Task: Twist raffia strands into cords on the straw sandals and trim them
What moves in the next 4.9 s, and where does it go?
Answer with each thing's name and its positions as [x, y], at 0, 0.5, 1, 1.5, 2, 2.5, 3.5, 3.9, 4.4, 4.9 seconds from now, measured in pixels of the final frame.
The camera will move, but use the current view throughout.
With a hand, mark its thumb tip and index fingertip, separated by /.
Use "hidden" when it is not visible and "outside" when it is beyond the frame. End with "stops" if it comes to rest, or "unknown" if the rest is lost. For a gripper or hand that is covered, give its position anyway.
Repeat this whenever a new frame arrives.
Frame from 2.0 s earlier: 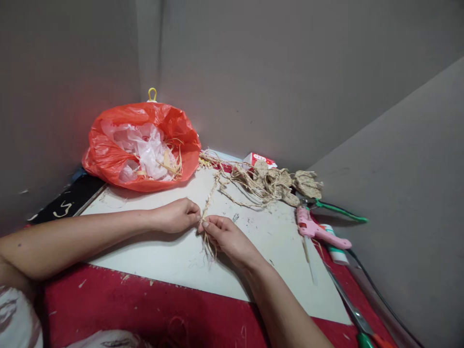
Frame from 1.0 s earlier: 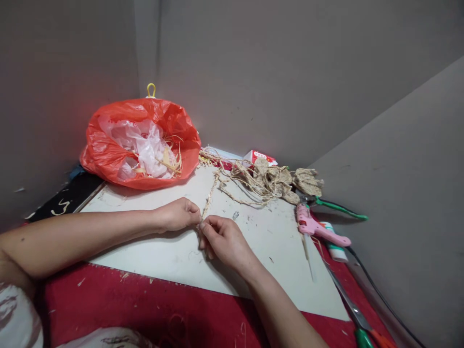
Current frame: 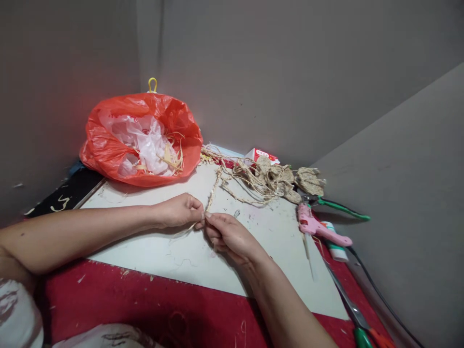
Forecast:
twisted raffia cord: [207, 210] [205, 212] [207, 209] [207, 207] [210, 204] [217, 201] [208, 193] [201, 195] [200, 203] [199, 202]
left hand: [212, 218]/[202, 225] [201, 221]/[198, 229] [201, 230]/[206, 231] [204, 201]/[204, 209] [211, 205]/[203, 219] [205, 202]/[215, 199] [204, 205]/[202, 210] [201, 209]/[197, 213] [196, 209]/[195, 215] [195, 208]/[195, 213]
right hand: [203, 212]/[203, 229] [202, 219]/[206, 229] [199, 218]/[209, 232] [201, 214]/[200, 222] [206, 213]/[206, 221] [213, 217]/[214, 220] [239, 198]/[245, 206] [214, 207]/[215, 188] [224, 215]/[223, 217] outside

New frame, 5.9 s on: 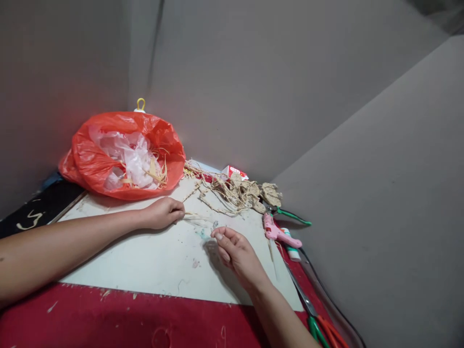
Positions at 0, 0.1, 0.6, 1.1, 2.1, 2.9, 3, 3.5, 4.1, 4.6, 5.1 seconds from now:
twisted raffia cord: [184, 207] [185, 202] [187, 203] [191, 205] [190, 203] [189, 205] [189, 206] [188, 206] [194, 205] stops
left hand: [183, 214]/[180, 222] [185, 210]/[182, 217] [189, 203]/[184, 210] [194, 206]/[190, 214] [193, 206]/[187, 215] [194, 210]/[186, 217] [194, 211]/[186, 218] [195, 215]/[186, 222] [197, 216]/[187, 223] [197, 217]/[186, 224] [198, 219]/[184, 225]
right hand: [214, 233]/[212, 238] [212, 230]/[210, 235] [191, 215]/[189, 215] [193, 215]/[190, 206] [225, 200]/[226, 192] [226, 204]/[220, 196] [224, 205]/[218, 195] [198, 221]/[194, 225] [200, 216]/[203, 224] [197, 220]/[198, 227] [198, 218]/[201, 225]

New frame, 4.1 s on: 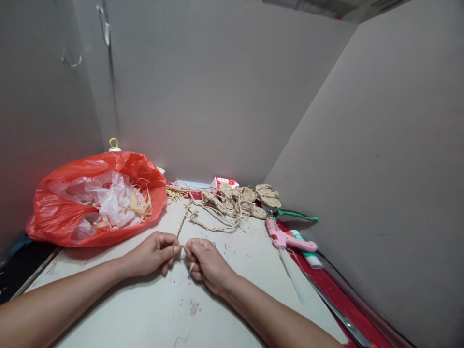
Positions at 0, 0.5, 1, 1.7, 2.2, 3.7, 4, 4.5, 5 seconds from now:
pink hot glue gun: [284, 239] [284, 239] [284, 239] [274, 231] hidden [330, 267] [334, 265] [315, 274] [322, 280]
right hand: [188, 249]/[192, 258] [185, 253]/[189, 262] [185, 252]/[191, 258] [278, 235]/[267, 225] unknown

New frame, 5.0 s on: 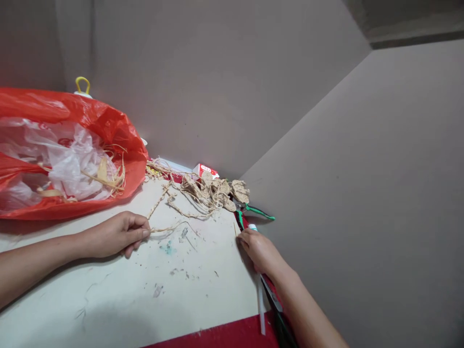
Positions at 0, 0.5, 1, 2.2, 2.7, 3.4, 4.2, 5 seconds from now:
right hand: [243, 240]/[240, 246] [256, 218]/[257, 222] [279, 257]/[274, 257] [257, 252]/[251, 251] [224, 197]/[224, 195] [235, 195]/[232, 194] [277, 215]/[274, 219] outside/[293, 334]

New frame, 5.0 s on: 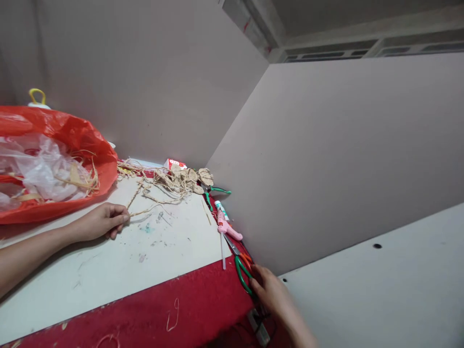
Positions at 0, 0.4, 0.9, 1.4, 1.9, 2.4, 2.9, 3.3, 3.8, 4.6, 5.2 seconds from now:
large scissors with green and orange handles: [239, 256] [239, 257] [250, 268] [270, 265] [225, 213] [202, 208] [213, 198] [225, 187] [231, 171] [223, 239] [203, 239]
short straw offcut: [207, 215] [207, 215] [207, 215] [207, 215] [207, 215] [212, 210] [217, 206] [220, 203] [222, 182] [163, 231] [163, 231]
right hand: [254, 278]/[249, 269] [248, 276]/[248, 270] [267, 290]/[265, 290] [270, 289]/[266, 284] [215, 222]/[221, 223] [204, 213]/[202, 208] [212, 206]/[212, 199] [219, 197]/[224, 193] [223, 181]/[227, 178] [228, 243]/[217, 256] [213, 234]/[199, 257]

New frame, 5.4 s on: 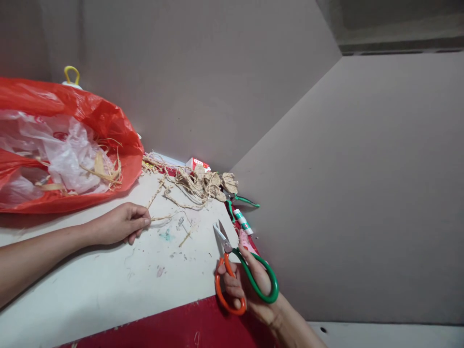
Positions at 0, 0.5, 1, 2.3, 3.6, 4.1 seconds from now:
large scissors with green and orange handles: [228, 251] [224, 245] [226, 244] [224, 238] [171, 245] [212, 276]
right hand: [238, 244]/[222, 269] [230, 237]/[222, 261] [237, 238]/[222, 260] [226, 246]/[231, 254] [168, 257]/[175, 263] [214, 293]/[215, 283]

